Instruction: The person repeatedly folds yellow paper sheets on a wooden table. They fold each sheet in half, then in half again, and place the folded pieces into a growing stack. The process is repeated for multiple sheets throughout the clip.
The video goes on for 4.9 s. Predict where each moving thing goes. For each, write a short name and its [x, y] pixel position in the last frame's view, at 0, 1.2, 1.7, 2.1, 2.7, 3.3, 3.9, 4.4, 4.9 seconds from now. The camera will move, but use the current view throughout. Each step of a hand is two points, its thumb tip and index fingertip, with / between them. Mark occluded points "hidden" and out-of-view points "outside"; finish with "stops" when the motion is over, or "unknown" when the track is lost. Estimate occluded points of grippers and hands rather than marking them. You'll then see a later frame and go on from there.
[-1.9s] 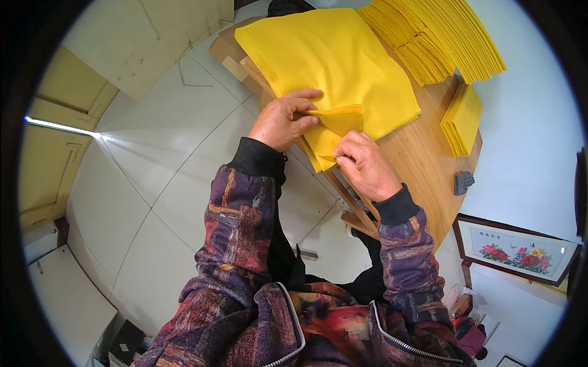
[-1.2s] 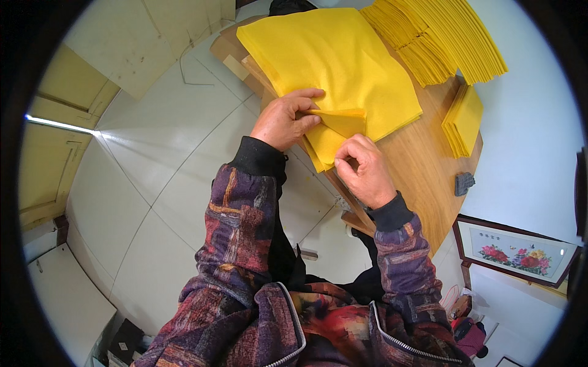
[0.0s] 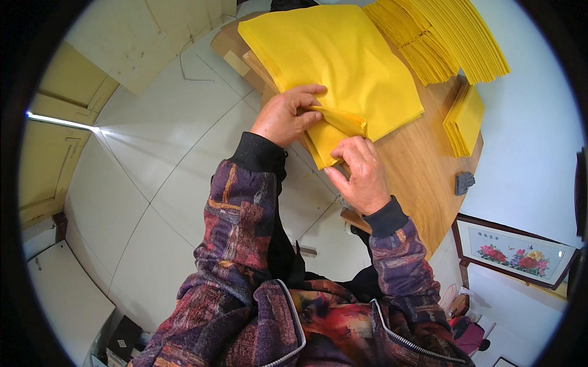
right hand: [333, 169]/[339, 157] [343, 155]/[342, 153] [346, 153]/[346, 151] [346, 161]/[346, 158] [347, 164]/[345, 156] [345, 162]/[345, 159] [351, 156]/[351, 153] [346, 159]/[348, 158] [349, 164]/[350, 158]

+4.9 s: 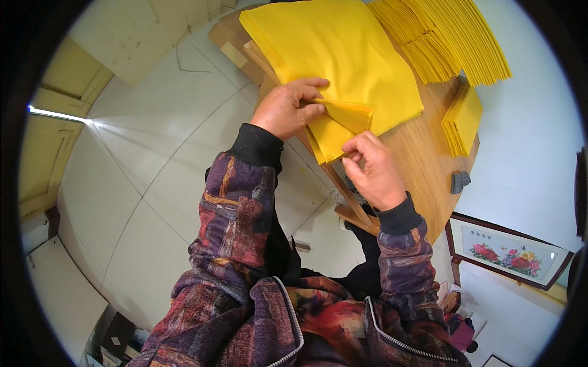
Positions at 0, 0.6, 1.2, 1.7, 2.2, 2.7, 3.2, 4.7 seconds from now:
thin bunch of yellow paper sheets: [332, 61] [332, 61] [331, 60] [331, 60] [333, 60] [335, 59] [349, 59] [392, 187]
left hand: [320, 109]/[319, 105] [317, 107]/[316, 104] [319, 108]/[317, 104] [321, 108]/[317, 104] [318, 108]/[317, 107] [317, 123]/[318, 110] [297, 111]/[309, 82] [358, 179]/[371, 152]
right hand: [349, 159]/[350, 153] [343, 159]/[347, 157] [344, 158]/[348, 157] [345, 154]/[349, 155] [354, 144]/[357, 147] [360, 125]/[364, 123] [343, 126]/[348, 120] [422, 250]/[429, 239]

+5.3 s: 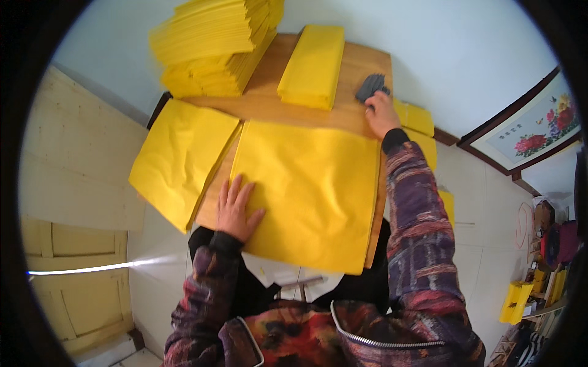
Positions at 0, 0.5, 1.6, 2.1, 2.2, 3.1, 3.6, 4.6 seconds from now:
thin bunch of yellow paper sheets: [309, 191] [309, 178] [307, 175] stops
wide stack of unfolded yellow sheets: [184, 161] [184, 161] [176, 150] stops
left hand: [259, 213]/[250, 186] [255, 180]/[249, 157] [219, 166]/[210, 146] [226, 160]/[217, 141] [237, 160]/[230, 143] [302, 188]/[306, 167] [237, 147]/[233, 135] [251, 150]/[244, 133]
right hand: [368, 110]/[368, 105] [355, 231]/[356, 218] [364, 205]/[370, 190] [367, 197]/[377, 184] [369, 187]/[378, 176] [353, 196]/[359, 180] [361, 183]/[369, 169] [300, 179]/[290, 162]

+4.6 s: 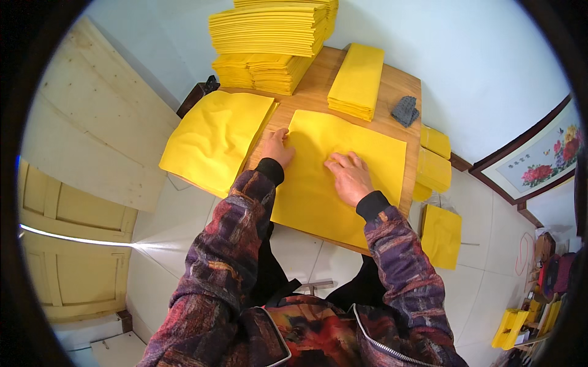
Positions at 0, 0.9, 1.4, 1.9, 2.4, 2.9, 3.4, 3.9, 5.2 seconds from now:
thin bunch of yellow paper sheets: [340, 174] [337, 176] [338, 178] [336, 178] [333, 186] [330, 184] [327, 188] [322, 192] [294, 256]
left hand: [290, 147]/[285, 131] [304, 231]/[317, 215] [298, 217]/[302, 215] [306, 228]/[307, 210] [303, 228]/[308, 210] [304, 233]/[305, 216] [300, 234]/[310, 219] [306, 235]/[313, 220] [273, 284]/[283, 269]
right hand: [336, 179]/[330, 163] [346, 246]/[351, 228] [353, 234]/[353, 233] [351, 230]/[351, 218] [326, 235]/[334, 226] [327, 233]/[334, 220] [340, 229]/[340, 220] [340, 228]/[340, 219] [319, 271]/[321, 255]

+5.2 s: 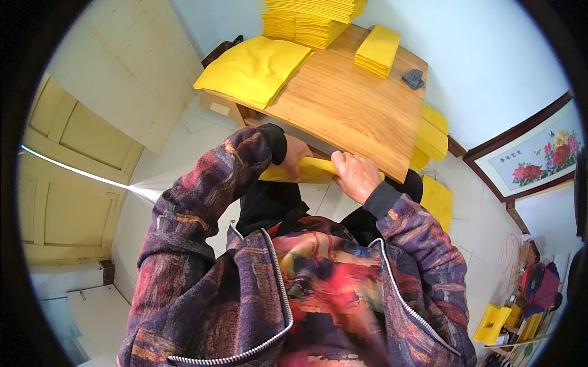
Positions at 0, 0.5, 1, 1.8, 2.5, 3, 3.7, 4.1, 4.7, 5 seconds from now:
thin bunch of yellow paper sheets: [314, 170] [302, 168] [299, 175] [300, 163] [290, 156] [294, 142] [280, 128] [364, 89] [365, 93] [357, 82]
left hand: [296, 186]/[305, 175] [295, 184]/[305, 169] [298, 179]/[303, 166] [299, 176]/[306, 165] [299, 166]/[302, 162] [284, 164]/[277, 155] [304, 145]/[305, 145] [388, 118]/[385, 109] [378, 128]/[375, 124] [375, 127]/[372, 123]
right hand: [336, 185]/[340, 168] [330, 195]/[334, 178] [327, 200]/[326, 187] [327, 202]/[330, 190] [327, 194]/[335, 180] [338, 184]/[346, 172] [310, 204]/[313, 184] [347, 120]/[357, 95] [347, 129]/[352, 117] [343, 130]/[351, 118]

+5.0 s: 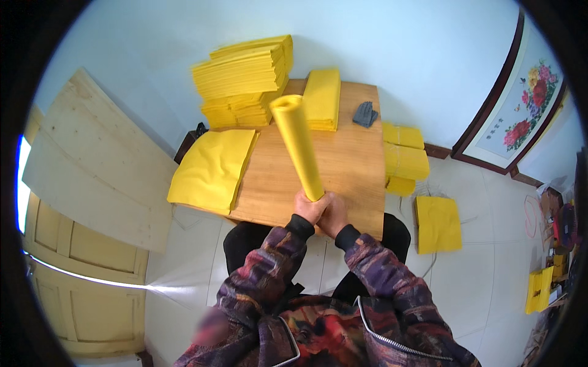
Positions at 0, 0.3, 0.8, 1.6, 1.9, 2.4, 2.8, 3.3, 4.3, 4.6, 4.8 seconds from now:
thin bunch of yellow paper sheets: [302, 156] [238, 188] [221, 230] [257, 220] [275, 215] [320, 187] [320, 183] stops
left hand: [334, 196]/[329, 193] [284, 220]/[285, 214] [267, 263]/[273, 251] [294, 273]/[308, 236] [305, 256]/[318, 220] [335, 261]/[339, 249] [303, 242]/[310, 209] [287, 232]/[301, 214] [289, 230]/[301, 210] [286, 228]/[297, 212] [280, 226]/[292, 212]
right hand: [306, 208]/[311, 192] [303, 253]/[307, 214] [282, 273]/[281, 248] [295, 262]/[292, 255] [310, 247]/[311, 242] [354, 170]/[354, 169] [348, 143]/[346, 142] [347, 135]/[342, 133] [356, 220]/[356, 205] [348, 225]/[354, 206] [343, 208]/[347, 186]

